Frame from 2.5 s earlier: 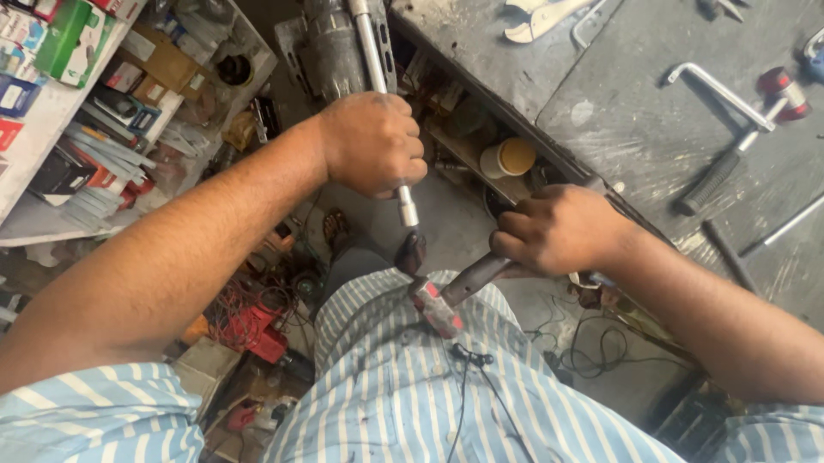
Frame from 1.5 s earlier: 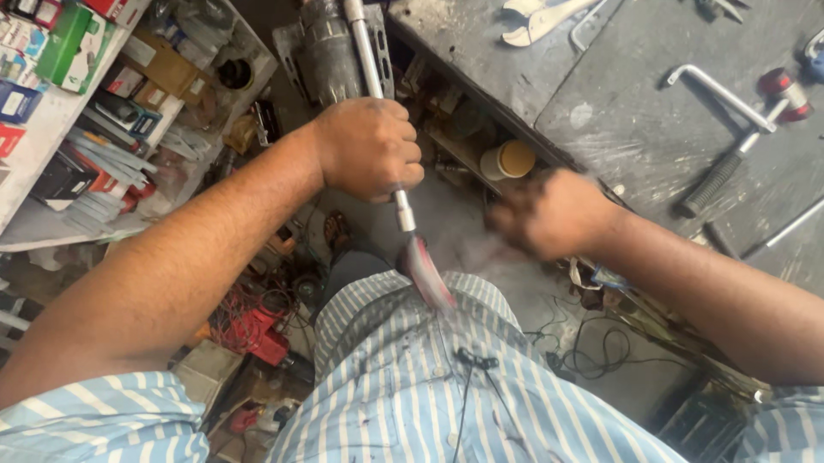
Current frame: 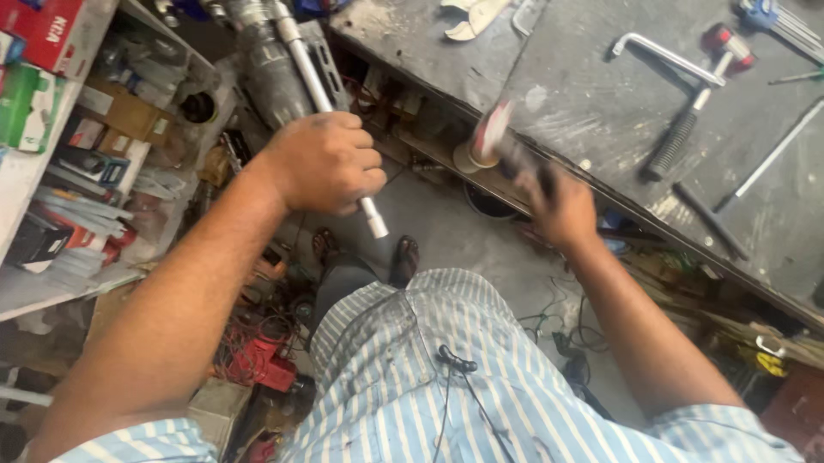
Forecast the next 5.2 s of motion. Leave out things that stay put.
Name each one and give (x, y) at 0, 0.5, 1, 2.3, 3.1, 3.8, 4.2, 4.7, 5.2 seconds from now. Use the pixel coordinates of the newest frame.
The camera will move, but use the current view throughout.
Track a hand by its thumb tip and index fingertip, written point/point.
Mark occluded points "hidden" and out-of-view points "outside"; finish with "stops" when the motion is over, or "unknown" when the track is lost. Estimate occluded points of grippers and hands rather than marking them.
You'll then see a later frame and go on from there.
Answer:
small hammer with red and steel head: (511, 157) (595, 89) stops
long steel socket extension bar: (328, 118) (327, 119) (327, 122) (334, 130) (330, 127) (342, 136) (341, 131) stops
L-shaped steel wrench handle: (667, 57) (582, 135) (497, 212) (364, 320) (320, 283) (341, 278) (341, 280) (347, 277) hidden
left hand: (361, 182)/(353, 183) (361, 186)/(352, 187) (358, 190)/(350, 185) (358, 191)/(348, 182) (366, 181)/(351, 182) (349, 295)/(326, 287) (350, 289)/(332, 293) (365, 285)/(359, 276) (386, 273)/(384, 256)

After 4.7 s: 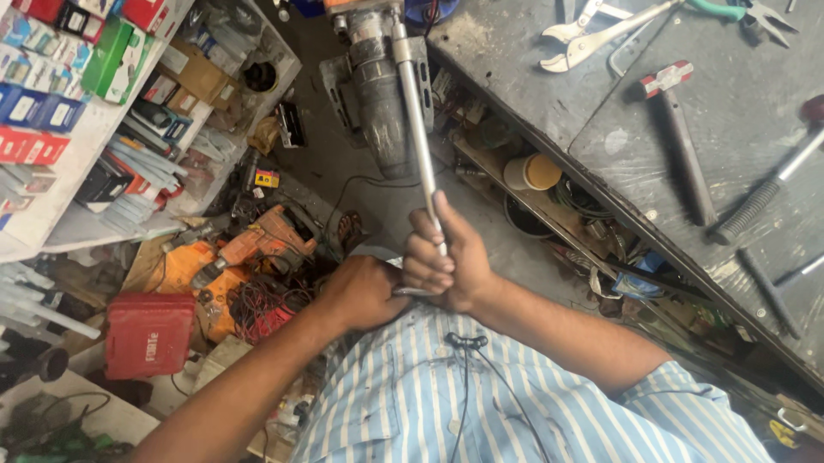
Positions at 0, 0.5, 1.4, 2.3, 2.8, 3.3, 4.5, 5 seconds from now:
long steel socket extension bar: (422, 154) (428, 152) (423, 148) (422, 159) (481, 194) (472, 254) (705, 242) (793, 156)
L-shaped steel wrench handle: (403, 291) hidden hidden (404, 265) (452, 262) (497, 259) hidden outside
short steel socket bit: (400, 48) (402, 49) (402, 49) (404, 54) (463, 108) (475, 190) hidden (745, 61)
left hand: (413, 298)/(408, 287) (433, 287)/(433, 271) (436, 279)/(428, 273) (420, 269)/(416, 251) (405, 251)/(414, 227) (441, 237)/(477, 195) outside (698, 52)/(706, 7)
right hand: (440, 193)/(440, 243) (448, 188)/(447, 237) (445, 190)/(443, 237) (428, 233)/(419, 230) (481, 260)/(481, 268) (459, 296)/(464, 303) (720, 311)/(706, 312) (799, 215)/outside

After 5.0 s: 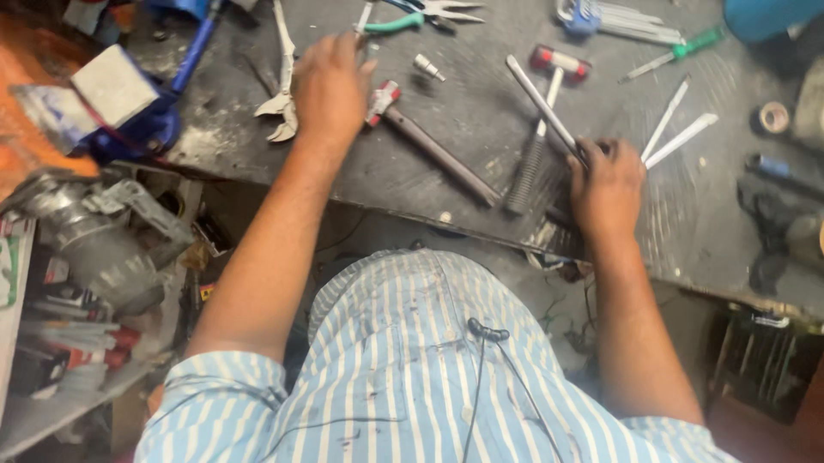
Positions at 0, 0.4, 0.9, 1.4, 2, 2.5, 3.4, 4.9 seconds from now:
L-shaped steel wrench handle: (680, 139) (640, 125) (640, 125) (640, 125) hidden hidden hidden hidden
steel locking pliers: (281, 90) (322, 77) (270, 143) outside outside outside outside outside
left hand: (384, 70)/(360, 35) (325, 110)/(272, 39) (299, 198)/(241, 124) outside (57, 252)/(35, 247) stops
right hand: (571, 157)/(585, 139) (445, 180)/(452, 159) (298, 98)/(240, 77) outside outside outside outside outside

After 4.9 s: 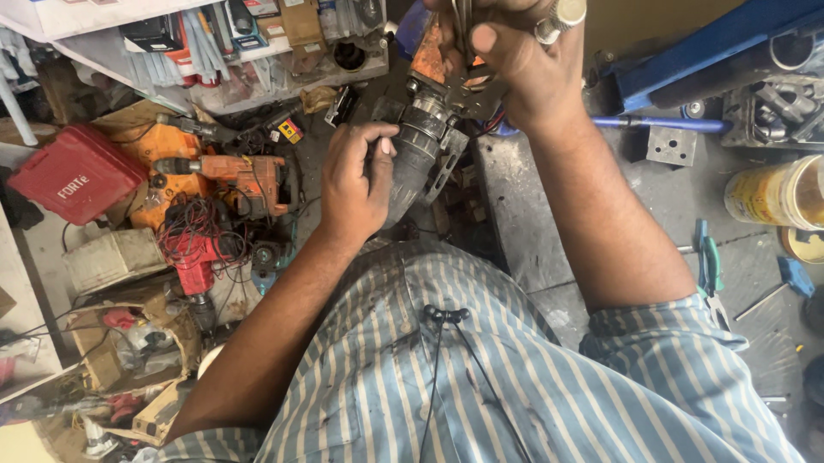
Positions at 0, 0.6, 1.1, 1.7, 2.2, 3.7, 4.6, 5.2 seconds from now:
steel locking pliers: (479, 67) (478, 65) hidden hidden hidden hidden hidden (502, 125)
left hand: (387, 143)/(393, 131) (400, 129)/(401, 112) unknown
right hand: (478, 32)/(458, 6) (476, 37)/(448, 16) (479, 22)/outside (477, 18)/outside (476, 34)/outside (474, 47)/(472, 8) (457, 87)/(448, 49) (448, 163)/(428, 127)

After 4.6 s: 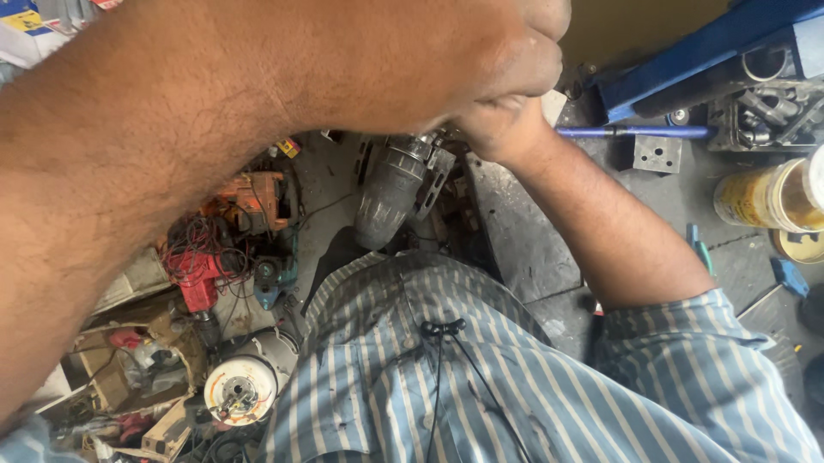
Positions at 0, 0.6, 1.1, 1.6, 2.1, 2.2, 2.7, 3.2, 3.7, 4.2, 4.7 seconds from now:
steel locking pliers: hidden (472, 137) (480, 150) (488, 163) (484, 93) (475, 99) (438, 105) (417, 108) stops
left hand: (488, 98)/(478, 71) (433, 147)/(518, 108) (451, 141)/(517, 145) (518, 118)/(511, 135) (505, 122)/(456, 127) (498, 119)/(436, 112) (478, 84)/(431, 75) (475, 86)/(459, 79) (454, 87)/(420, 80) (435, 88)/(397, 77) (431, 90)/(386, 73)
right hand: (435, 98)/(425, 62) (427, 172)/(408, 138) (386, 212)/(360, 173) (420, 189)/(403, 150) (442, 160)/(469, 130) (425, 184)/(461, 173) (331, 196)/(409, 199) (334, 190)/(407, 193) stops

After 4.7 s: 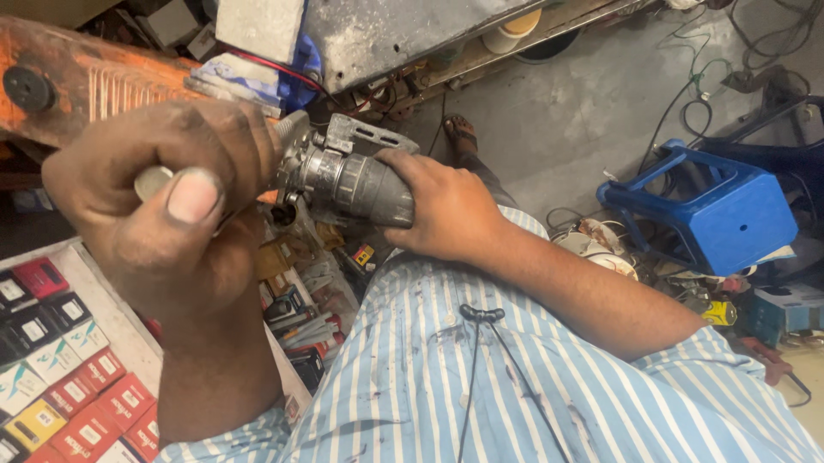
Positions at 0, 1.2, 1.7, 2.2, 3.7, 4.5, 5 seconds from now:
steel locking pliers: (238, 186) (243, 184) (251, 185) (258, 155) (282, 77) (309, 13) (316, 22)
left hand: (194, 186)/(212, 226) (160, 173)/(181, 210) (162, 177)/(175, 204) (176, 181)/(196, 223) outside (275, 23)/(286, 8) (289, 29)/outside
right hand: (392, 236)/(381, 152) (386, 236)/(382, 149) (386, 236)/(382, 150) (391, 238)/(385, 150) (341, 149)/(315, 59) (327, 78)/(313, 41) (325, 73)/(307, 30)

